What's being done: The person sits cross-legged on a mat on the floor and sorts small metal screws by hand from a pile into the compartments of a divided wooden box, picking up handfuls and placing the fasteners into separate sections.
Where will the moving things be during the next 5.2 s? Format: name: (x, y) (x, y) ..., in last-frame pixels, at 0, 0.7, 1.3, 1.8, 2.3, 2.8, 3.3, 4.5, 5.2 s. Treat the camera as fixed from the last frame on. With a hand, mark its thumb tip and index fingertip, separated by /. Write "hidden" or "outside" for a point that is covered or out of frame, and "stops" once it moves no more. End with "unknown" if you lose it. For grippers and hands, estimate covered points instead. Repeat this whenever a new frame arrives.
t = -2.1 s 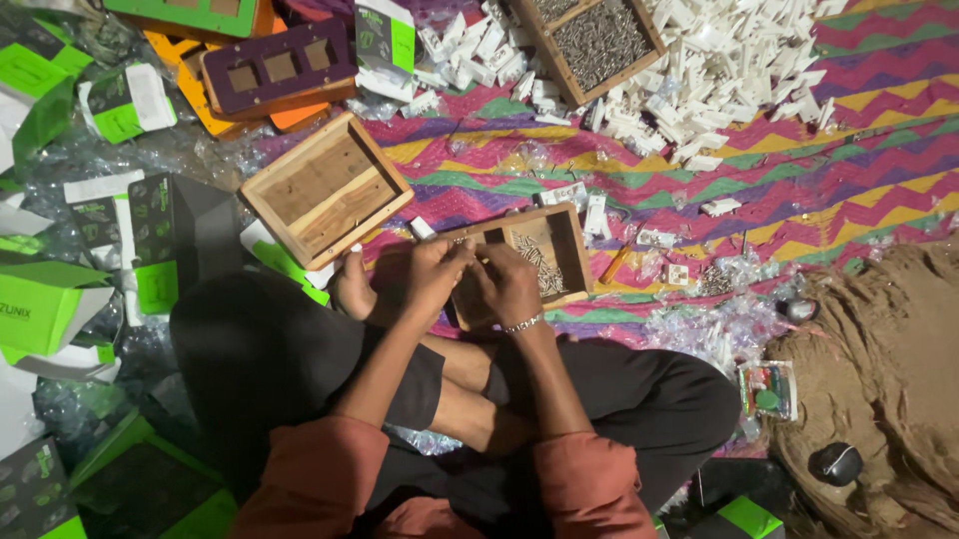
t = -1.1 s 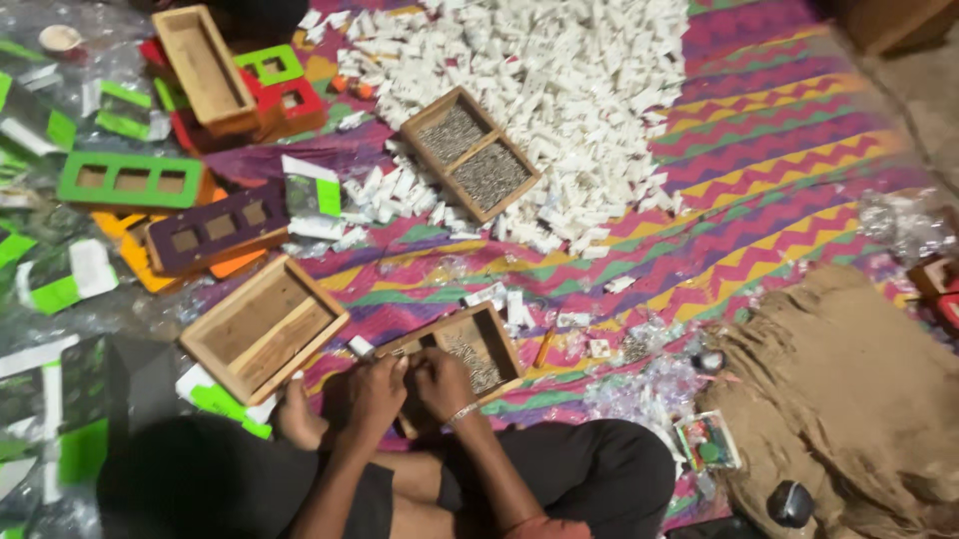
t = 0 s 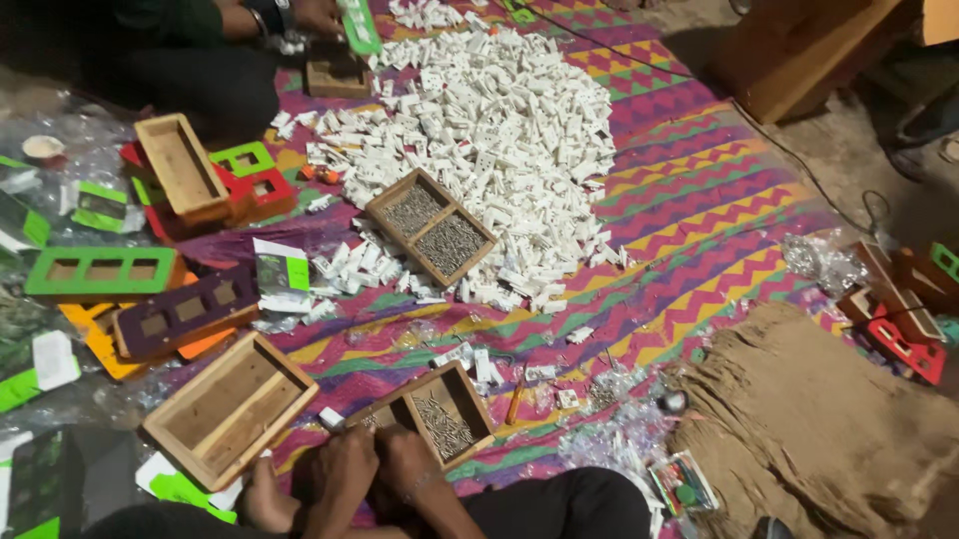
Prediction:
handful of small metal screws: hidden hidden hidden hidden (338, 435) (360, 436) (375, 432) (365, 445) hidden
left hand: (369, 431)/(364, 440) (370, 426)/(368, 436) (362, 415)/(363, 446) (323, 413)/(339, 421) (328, 418)/(339, 400) (340, 413)/(375, 403) (380, 425)/(391, 433) (381, 443)/(380, 447) (376, 440)/(368, 445)
right hand: (377, 445)/(380, 439) (379, 440)/(382, 437) (425, 413)/(437, 405) (386, 435)/(387, 430) (401, 439)/(409, 420) (369, 443)/(370, 424) (387, 427)/(384, 415) (394, 447)/(386, 430) (388, 442)/(383, 425)

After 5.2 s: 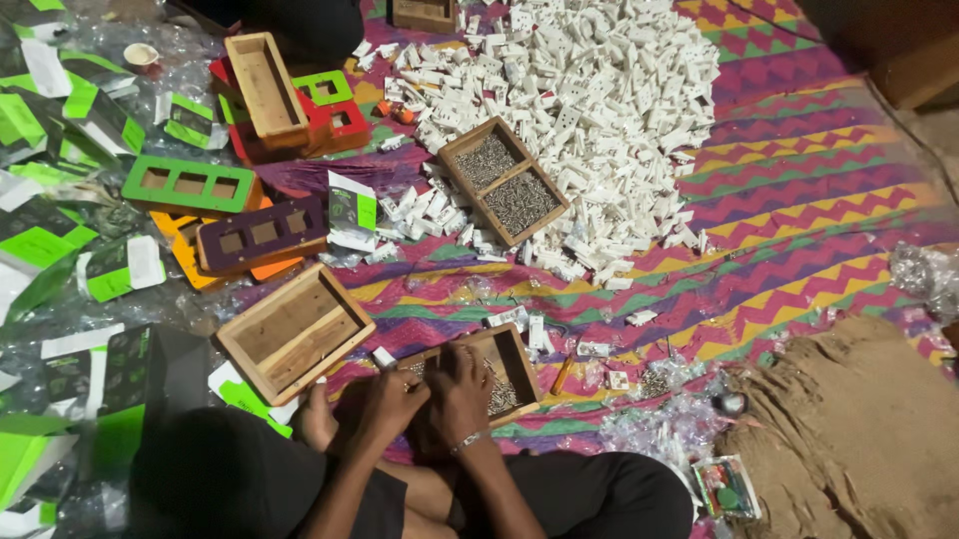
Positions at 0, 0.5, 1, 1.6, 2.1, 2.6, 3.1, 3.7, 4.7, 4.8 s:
left hand: (425, 387)/(416, 391) (424, 386)/(413, 390) (422, 385)/(411, 391) (421, 382)/(411, 386) (426, 384)/(420, 385) (424, 367)/(434, 372) (422, 367)/(436, 371) (433, 382)/(434, 389) (423, 377)/(418, 390) (424, 378)/(418, 389)
right hand: (437, 393)/(434, 375) (434, 389)/(432, 377) (430, 397)/(431, 382) (424, 397)/(431, 380) (429, 393)/(431, 377) (472, 366)/(479, 353) (426, 390)/(428, 376) (435, 391)/(441, 383) (437, 397)/(437, 384) (443, 389)/(441, 380)

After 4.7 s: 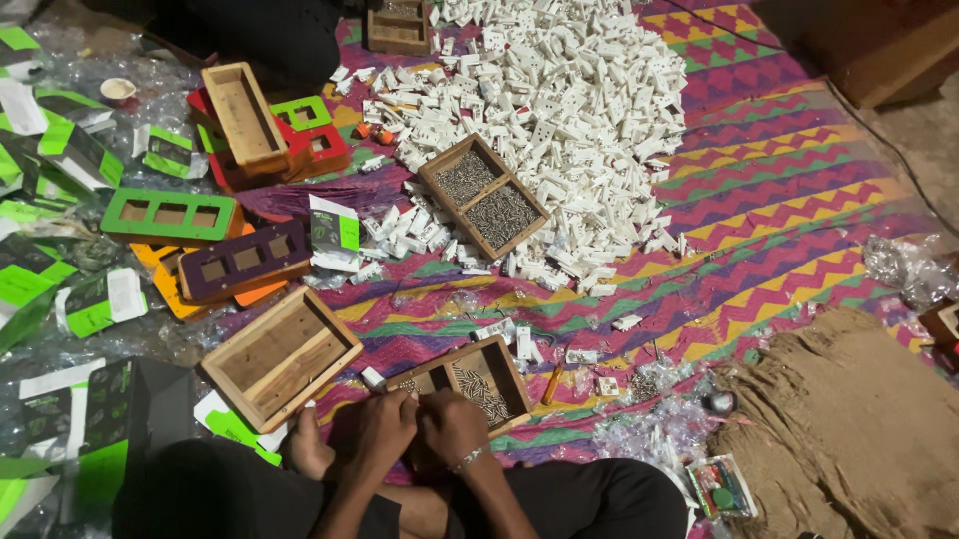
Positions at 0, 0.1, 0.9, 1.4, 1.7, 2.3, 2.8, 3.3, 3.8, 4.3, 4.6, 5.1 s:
left hand: (413, 394)/(408, 407) (413, 395)/(408, 407) (411, 394)/(409, 402) (409, 394)/(406, 403) (407, 394)/(405, 401) (404, 396)/(400, 401) (408, 387)/(407, 394) (418, 404)/(427, 396) (423, 399)/(431, 394) (423, 400)/(433, 405) stops

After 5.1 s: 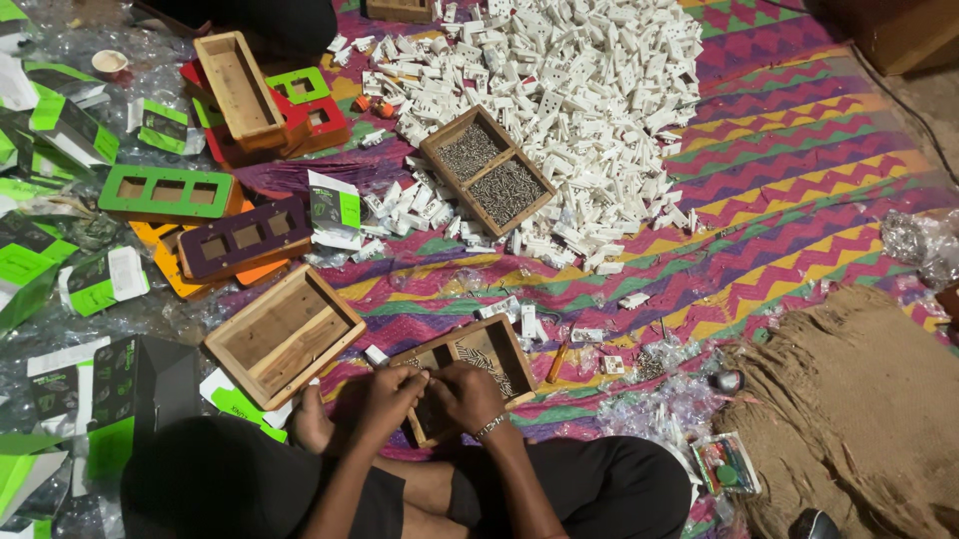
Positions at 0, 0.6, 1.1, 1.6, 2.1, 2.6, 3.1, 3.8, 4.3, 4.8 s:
left hand: (429, 373)/(428, 386) (418, 374)/(412, 383) (415, 374)/(409, 382) (411, 374)/(407, 381) (410, 376)/(405, 379) (407, 376)/(403, 384) (409, 375)/(404, 382) (420, 369)/(433, 375) (411, 367)/(423, 363) (417, 371)/(413, 377)
right hand: (435, 385)/(434, 373) (430, 393)/(425, 379) (431, 380)/(428, 373) (426, 386)/(421, 376) (420, 391)/(417, 378) (421, 397)/(417, 380) (419, 389)/(420, 376) (459, 371)/(467, 370) (423, 384)/(426, 374) (423, 385)/(426, 375)

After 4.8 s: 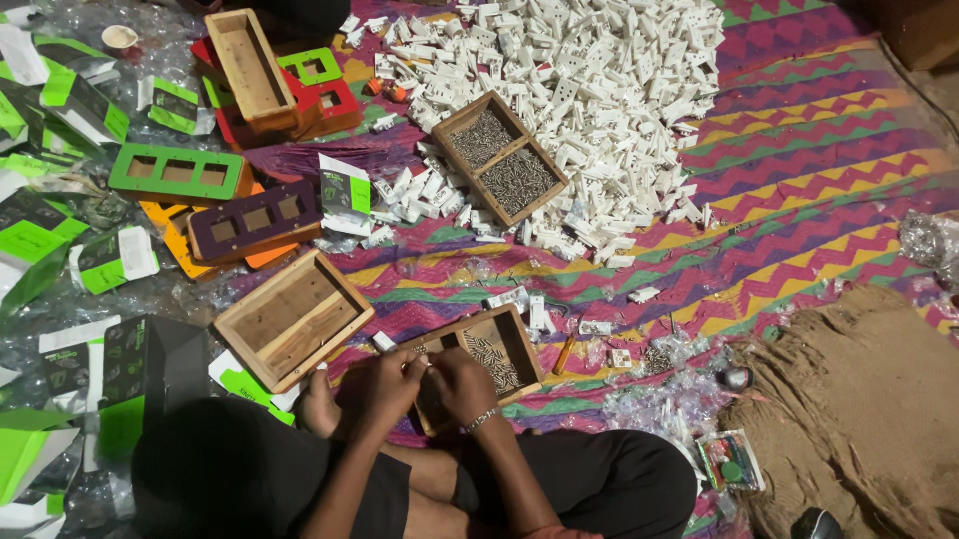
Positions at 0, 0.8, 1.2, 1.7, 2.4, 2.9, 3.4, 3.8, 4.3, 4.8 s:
left hand: (425, 357)/(421, 363) (423, 364)/(418, 370) (418, 360)/(413, 370) (415, 361)/(412, 366) (417, 362)/(414, 364) (419, 358)/(419, 350) (414, 344)/(427, 349) (405, 338)/(433, 345) (435, 365)/(441, 365) (421, 369)/(418, 362)
right hand: (431, 371)/(434, 361) (432, 378)/(427, 369) (441, 368)/(438, 362) (435, 372)/(431, 362) (432, 369)/(430, 358) (430, 375)/(429, 360) (478, 351)/(481, 339) (430, 376)/(430, 364) (444, 356)/(445, 352) (429, 362)/(433, 367)

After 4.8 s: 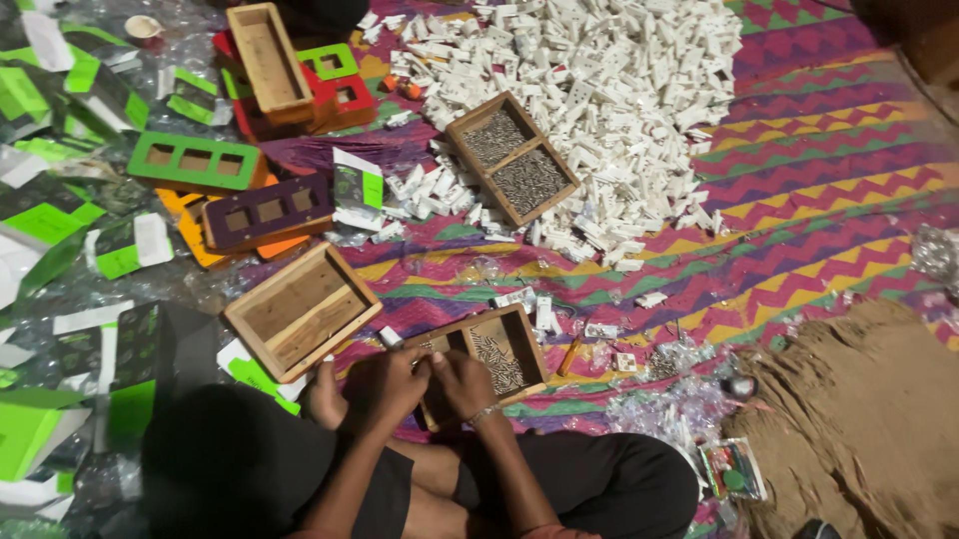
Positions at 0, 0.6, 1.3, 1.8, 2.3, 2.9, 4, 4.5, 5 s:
handful of small metal screws: (421, 359) hidden hidden hidden hidden (438, 386) (431, 360) stops
left hand: (428, 363)/(425, 357) (418, 370)/(426, 358) (412, 368)/(418, 358) (421, 364)/(423, 358) (419, 363)/(422, 358) (442, 358)/(454, 367) (434, 356)/(437, 366) stops
right hand: (436, 356)/(440, 362) (436, 358)/(440, 362) (438, 350)/(438, 365) (433, 354)/(436, 364) (431, 355)/(432, 367) (491, 341)/(493, 337) (444, 369)/(447, 355) (440, 373)/(447, 363) (444, 366)/(444, 355)

